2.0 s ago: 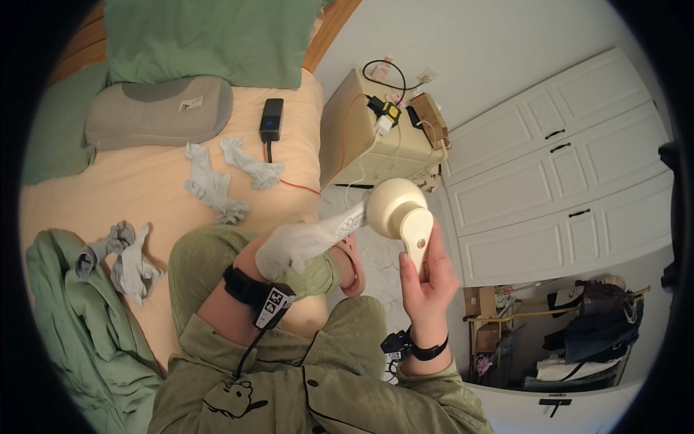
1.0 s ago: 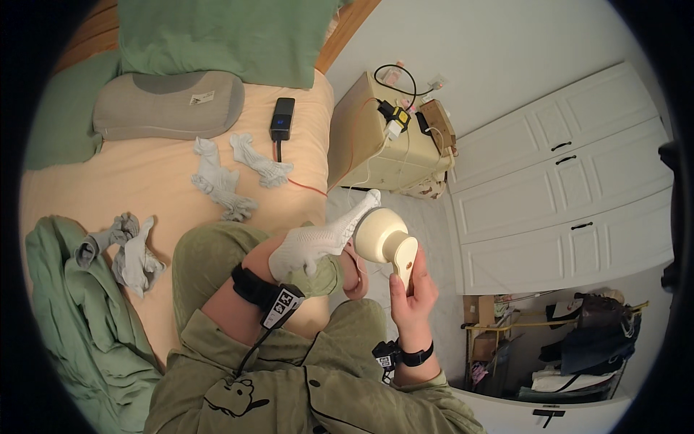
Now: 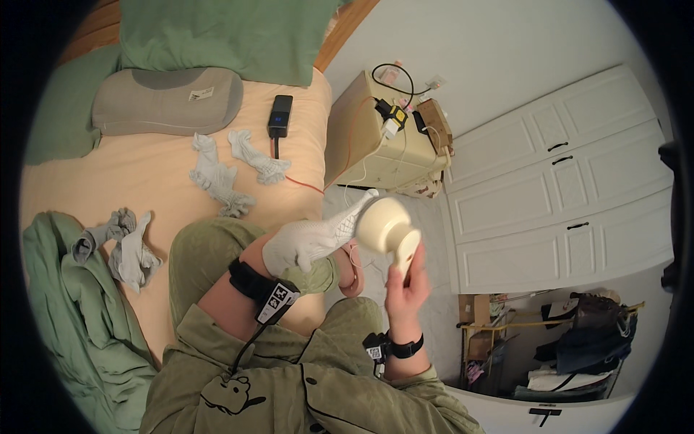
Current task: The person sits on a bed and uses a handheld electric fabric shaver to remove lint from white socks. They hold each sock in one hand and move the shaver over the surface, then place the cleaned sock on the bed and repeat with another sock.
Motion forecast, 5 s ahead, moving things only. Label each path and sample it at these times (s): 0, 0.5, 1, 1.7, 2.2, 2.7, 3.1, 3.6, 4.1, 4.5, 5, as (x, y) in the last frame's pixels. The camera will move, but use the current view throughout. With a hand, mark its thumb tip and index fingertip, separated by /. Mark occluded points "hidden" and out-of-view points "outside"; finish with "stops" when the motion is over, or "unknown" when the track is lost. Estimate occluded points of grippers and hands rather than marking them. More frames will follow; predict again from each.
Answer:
cream electric fabric shaver: (391, 231) (404, 219) (413, 218) (403, 222) (401, 221) (369, 226) (390, 216) (376, 226) (403, 212) (410, 215) (396, 218)
left hand: (349, 246)/(365, 230) (335, 236)/(358, 231) (346, 252)/(367, 231) (344, 240)/(354, 231) (340, 240)/(353, 231) (341, 232)/(347, 225) (345, 240)/(356, 231) (338, 235)/(350, 224) (337, 238)/(350, 224) (338, 268)/(356, 257) (345, 263)/(357, 258)
right hand: (390, 265)/(416, 238) (404, 254)/(428, 228) (416, 254)/(441, 228) (398, 262)/(430, 233) (391, 263)/(427, 233) (378, 265)/(409, 229) (392, 256)/(420, 225) (382, 266)/(412, 232) (400, 251)/(428, 224) (411, 254)/(438, 224) (399, 259)/(429, 224)

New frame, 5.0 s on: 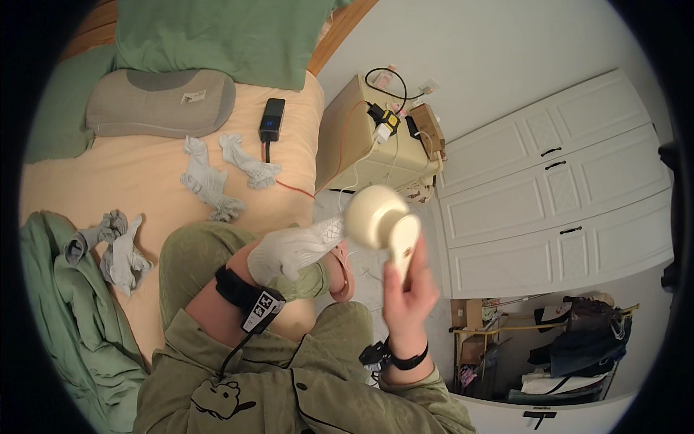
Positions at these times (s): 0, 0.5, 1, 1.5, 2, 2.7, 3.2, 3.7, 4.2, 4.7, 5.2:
cream electric fabric shaver: (385, 225) (377, 231) (399, 224) (402, 232) (390, 233) (409, 226) (382, 233) (367, 239) (389, 230) (399, 230) (376, 239)
left hand: (334, 269)/(346, 264) (329, 262)/(350, 247) (327, 258)/(341, 261) (336, 265)/(347, 265) (328, 250)/(355, 244) (325, 273)/(333, 281) (331, 263)/(352, 266) (326, 281)/(328, 285) (322, 275)/(332, 280) (333, 275)/(345, 264) (325, 254)/(338, 250)
right hand: (389, 266)/(419, 231) (380, 271)/(413, 234) (403, 262)/(425, 234) (388, 284)/(423, 247) (386, 285)/(421, 252) (404, 271)/(440, 246) (385, 281)/(415, 255) (378, 284)/(408, 254) (389, 278)/(423, 253) (391, 278)/(430, 258) (374, 284)/(414, 270)

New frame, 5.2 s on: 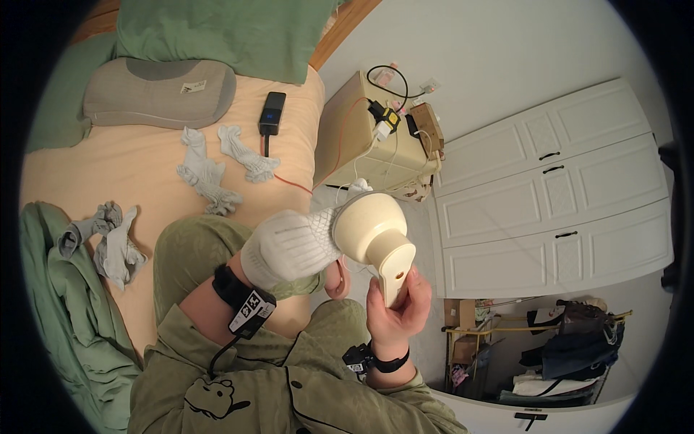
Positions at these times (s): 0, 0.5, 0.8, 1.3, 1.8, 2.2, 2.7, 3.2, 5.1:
cream electric fabric shaver: (376, 238) (393, 226) (389, 226) (364, 242) (387, 236) (396, 232) (386, 232) (362, 241) (381, 228)
left hand: (324, 251)/(338, 248) (326, 253)/(336, 249) (326, 255)/(335, 253) (332, 247)/(328, 251) (334, 251)/(336, 253) (333, 261)/(338, 257) (332, 264)/(338, 257) (332, 270)/(328, 276) (328, 265)/(342, 258)
right hand: (373, 282)/(414, 269) (379, 274)/(423, 261) (375, 276)/(420, 262) (375, 283)/(407, 270) (380, 279)/(418, 268) (384, 277)/(426, 265) (378, 279)/(416, 263) (363, 289)/(392, 273) (392, 270)/(414, 251)

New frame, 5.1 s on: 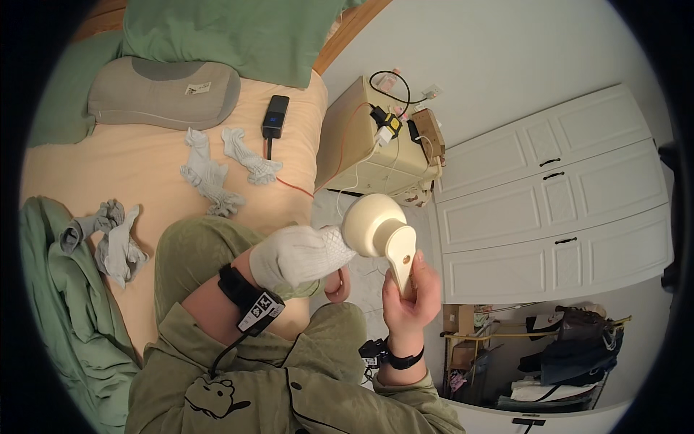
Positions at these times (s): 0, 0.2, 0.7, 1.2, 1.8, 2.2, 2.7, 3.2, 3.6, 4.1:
cream electric fabric shaver: (382, 232) (380, 235) (341, 260) (312, 273) (378, 231) (382, 236) (358, 244) (355, 238) (376, 231) (379, 234)
white textured sock: (303, 252) (302, 243) (289, 239) (307, 229) (300, 248) (300, 250) (289, 252) (289, 254) (297, 255) (300, 254)
left hand: (328, 268)/(342, 261) (330, 254)/(347, 244) (336, 258)/(344, 239) (337, 270)/(358, 243) (327, 254)/(345, 249) (324, 247)/(344, 240) (332, 267)/(337, 266) (332, 269)/(332, 266) (328, 266)/(346, 249) (331, 270)/(355, 255)
right hand: (391, 274)/(414, 255) (388, 276)/(412, 256) (355, 297)/(377, 280) (336, 308)/(349, 291) (372, 275)/(407, 253) (373, 281)/(411, 262) (363, 289)/(394, 270) (361, 285)/(389, 266) (373, 278)/(408, 258) (379, 281)/(413, 258)

